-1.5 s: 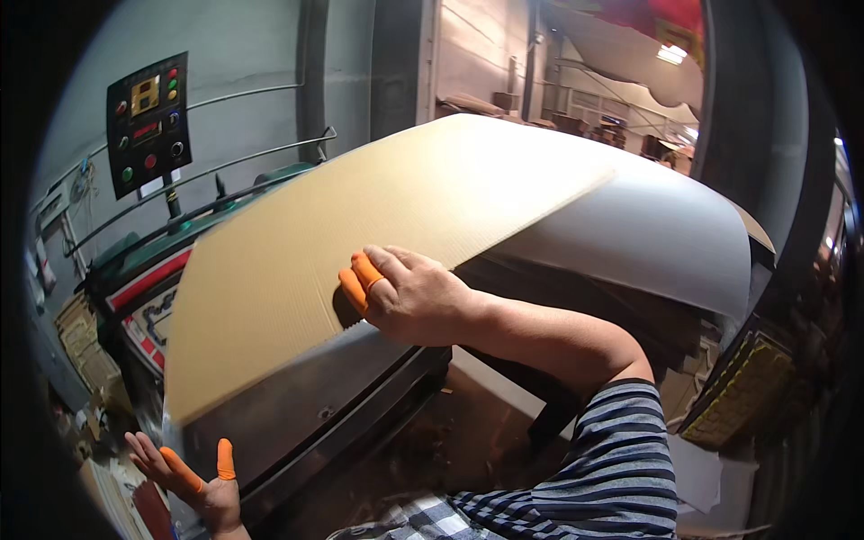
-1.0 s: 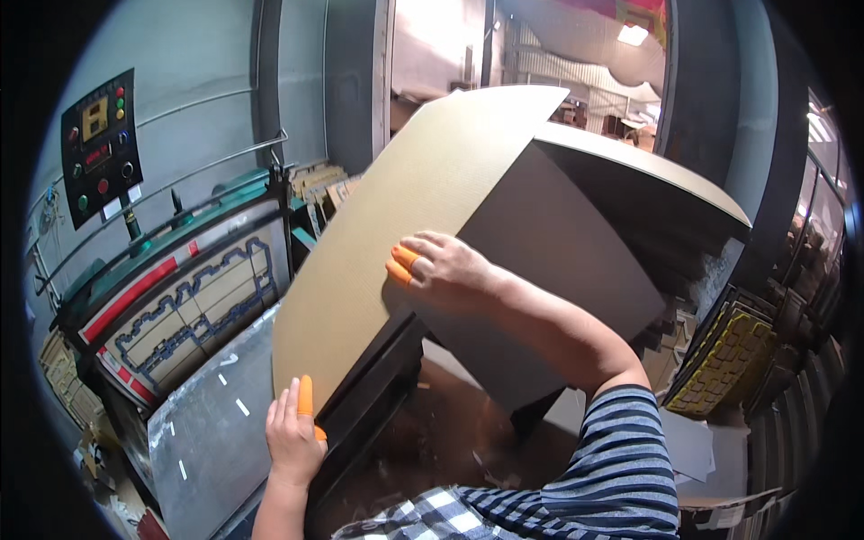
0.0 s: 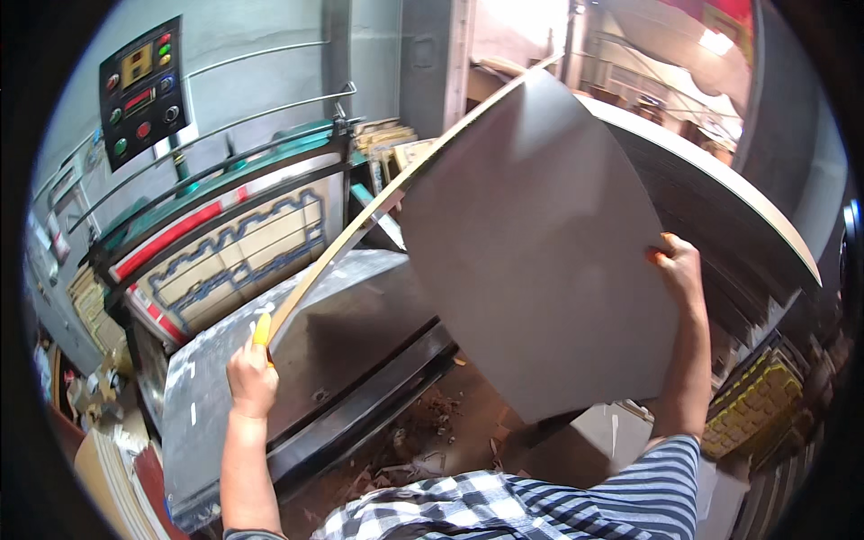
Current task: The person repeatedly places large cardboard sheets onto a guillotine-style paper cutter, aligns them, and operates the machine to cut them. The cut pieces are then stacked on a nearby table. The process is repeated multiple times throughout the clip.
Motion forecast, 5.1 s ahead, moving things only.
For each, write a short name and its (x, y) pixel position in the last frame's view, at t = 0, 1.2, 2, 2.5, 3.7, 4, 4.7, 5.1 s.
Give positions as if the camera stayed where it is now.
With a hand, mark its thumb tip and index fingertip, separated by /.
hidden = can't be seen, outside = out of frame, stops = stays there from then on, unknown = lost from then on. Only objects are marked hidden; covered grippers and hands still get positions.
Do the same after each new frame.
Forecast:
gray-white paper sheet: (540, 250) outside hidden hidden hidden hidden hidden hidden
left hand: (260, 355)/(263, 329) (328, 445)/(319, 409) unknown

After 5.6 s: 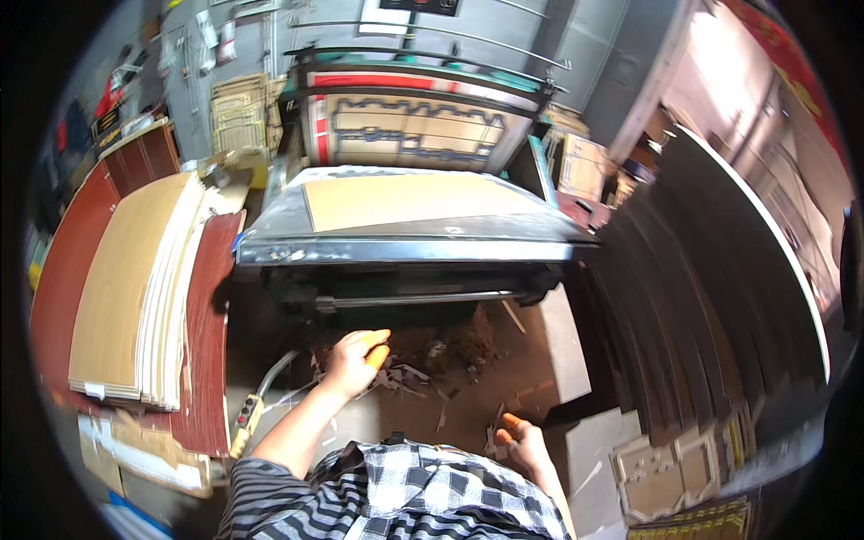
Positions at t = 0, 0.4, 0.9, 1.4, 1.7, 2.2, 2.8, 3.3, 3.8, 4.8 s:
brown cardboard sheet: (412, 200) (412, 200) (400, 192) (413, 191) (415, 186) (423, 181) (428, 185) (418, 182) stops
left hand: (385, 350)/(386, 332) (380, 278)/(379, 260) (363, 237)/(347, 221) (358, 239)/(341, 225) (357, 226)/(337, 215) (381, 234)/(367, 219) (377, 234)/(361, 218) (381, 234)/(363, 219) (388, 235)/(369, 221) (383, 241)/(364, 225)
right hand: (499, 434)/(506, 420) (500, 278)/(509, 256) (464, 227)/(471, 218) (467, 245)/(481, 230) (451, 232)/(466, 219) (443, 222)/(456, 210) (449, 225)/(463, 214) (440, 110)/(451, 88) (458, 26)/(463, 2) (453, 36)/(460, 7)

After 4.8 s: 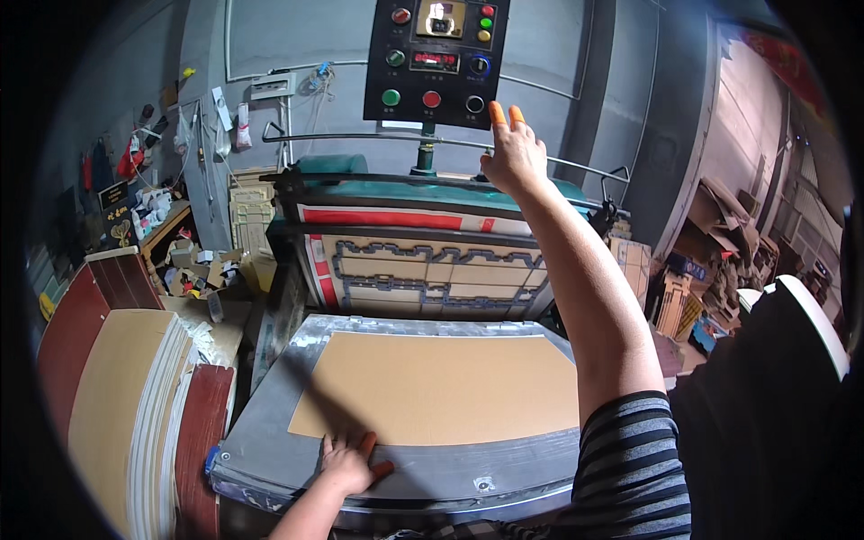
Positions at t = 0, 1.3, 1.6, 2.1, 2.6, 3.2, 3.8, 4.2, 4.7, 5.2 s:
brown cardboard sheet: (443, 387) (445, 367) hidden hidden hidden (456, 381) (425, 479) (357, 469) (83, 429) (105, 431)
left hand: (394, 466)/(371, 434) (402, 408)/(385, 388) (379, 250)/(371, 232) (497, 446)/(498, 435) (482, 354)/(481, 325) (367, 409)/(339, 380) (312, 523)/(322, 504) (184, 448)/(191, 447) unknown
right hand: (488, 157)/(497, 106) (510, 196)/(519, 130) (658, 373)/(683, 319) (596, 442)/(611, 418) (583, 445)/(591, 427) (604, 458)/(615, 444) (554, 534)/(565, 488) (529, 498)/(511, 475) (164, 414)/(144, 390) outside

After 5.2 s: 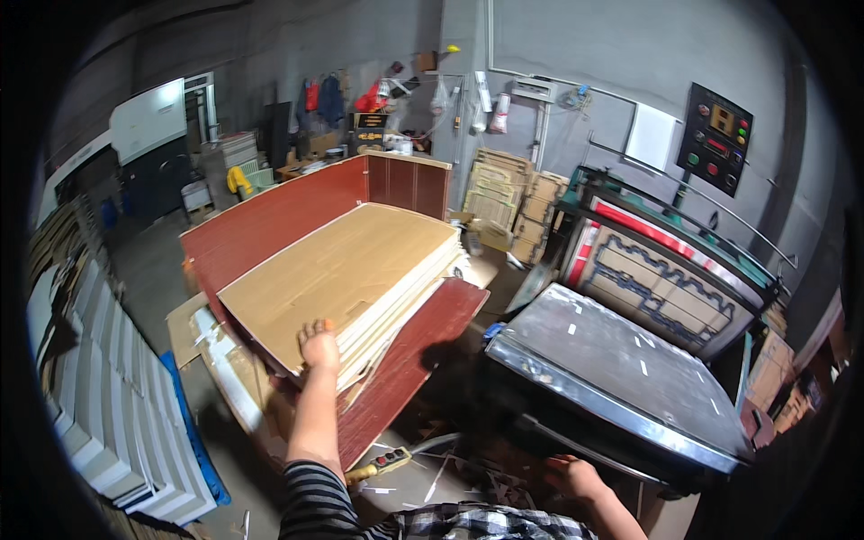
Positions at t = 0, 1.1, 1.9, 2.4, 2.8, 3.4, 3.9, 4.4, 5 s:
brown cardboard sheet: (337, 277) (356, 268) stops
brown cardboard sheet: hidden hidden (674, 374) (672, 376) (659, 362) (656, 360) (660, 365) (661, 365) (656, 354)
left hand: (326, 326)/(323, 324) (598, 340)/(602, 325) (540, 336)/(537, 315) (595, 371)/(593, 355) (582, 370)/(580, 351) (604, 374)/(595, 349) (596, 375)/(582, 350) (600, 379)/(586, 355) (630, 405)/(619, 381)

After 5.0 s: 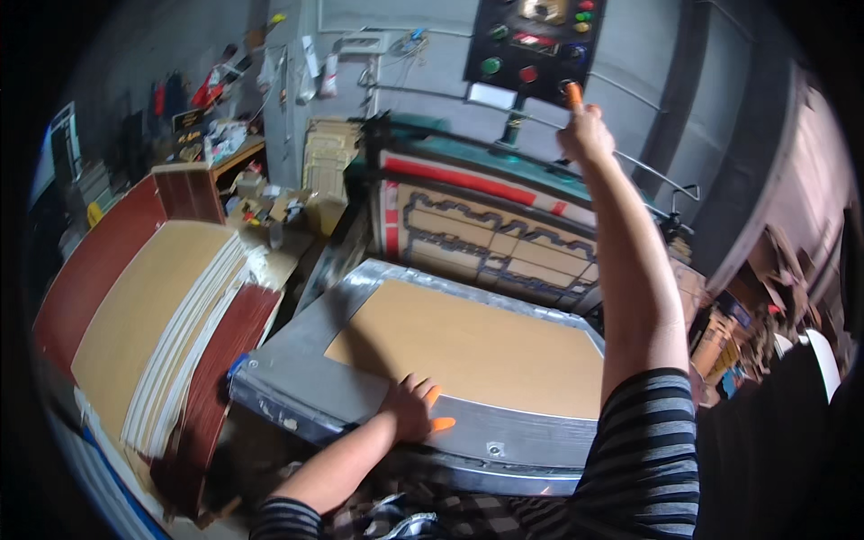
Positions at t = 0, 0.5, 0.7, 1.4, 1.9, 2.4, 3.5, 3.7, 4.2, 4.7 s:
brown cardboard sheet: (479, 346) (469, 351) (486, 329) hidden hidden (530, 327) (471, 412) (311, 293) (93, 327) (138, 317)
left hand: (449, 422)/(432, 388) (449, 423)/(431, 386) (463, 372)/(453, 342) (539, 379)/(547, 370) (539, 329)/(543, 304) (466, 291)/(458, 252) (323, 360)/(320, 360) (166, 262)/(182, 255) (94, 394)/(93, 389) (143, 379)/(149, 373)
right hand: (564, 126)/(573, 99) (579, 108)/(580, 68) (615, 190)/(636, 137) (620, 481)/(632, 468) (607, 464)/(619, 450) (628, 476)/(639, 465) (562, 473)/(557, 449) (473, 402)/(456, 369) (178, 361)/(162, 337) (494, 502)/(504, 475)

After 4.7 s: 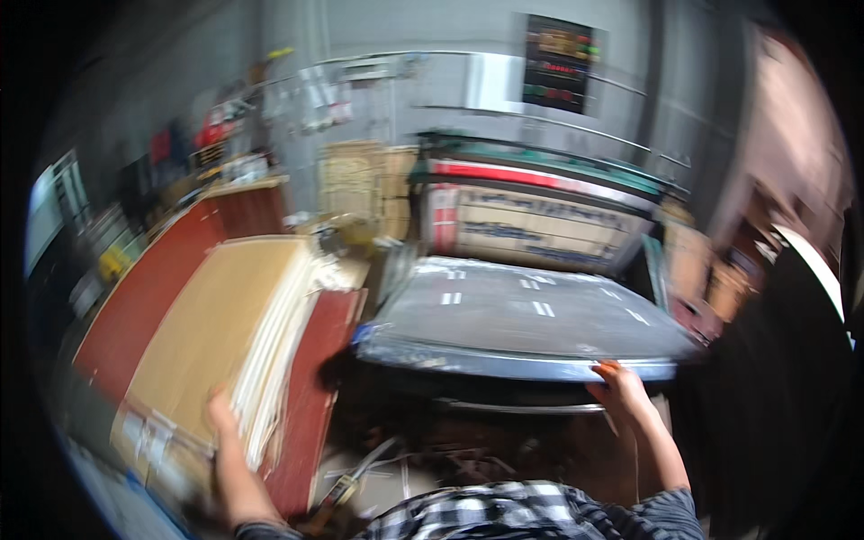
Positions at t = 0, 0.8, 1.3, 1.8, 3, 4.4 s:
brown cardboard sheet: hidden (848, 285) (618, 243) (556, 306) (553, 295) (546, 295)
left hand: (219, 394)/(223, 388) (366, 315)/(367, 293) (501, 319)/(491, 271) (496, 339)/(477, 312) (475, 300)/(469, 295) (514, 339)/(498, 319)
right hand: (591, 389)/(592, 364) (838, 279)/(842, 278) (650, 301)/(638, 280) (576, 339)/(578, 328) (570, 328)/(580, 315) (544, 316)/(557, 303)

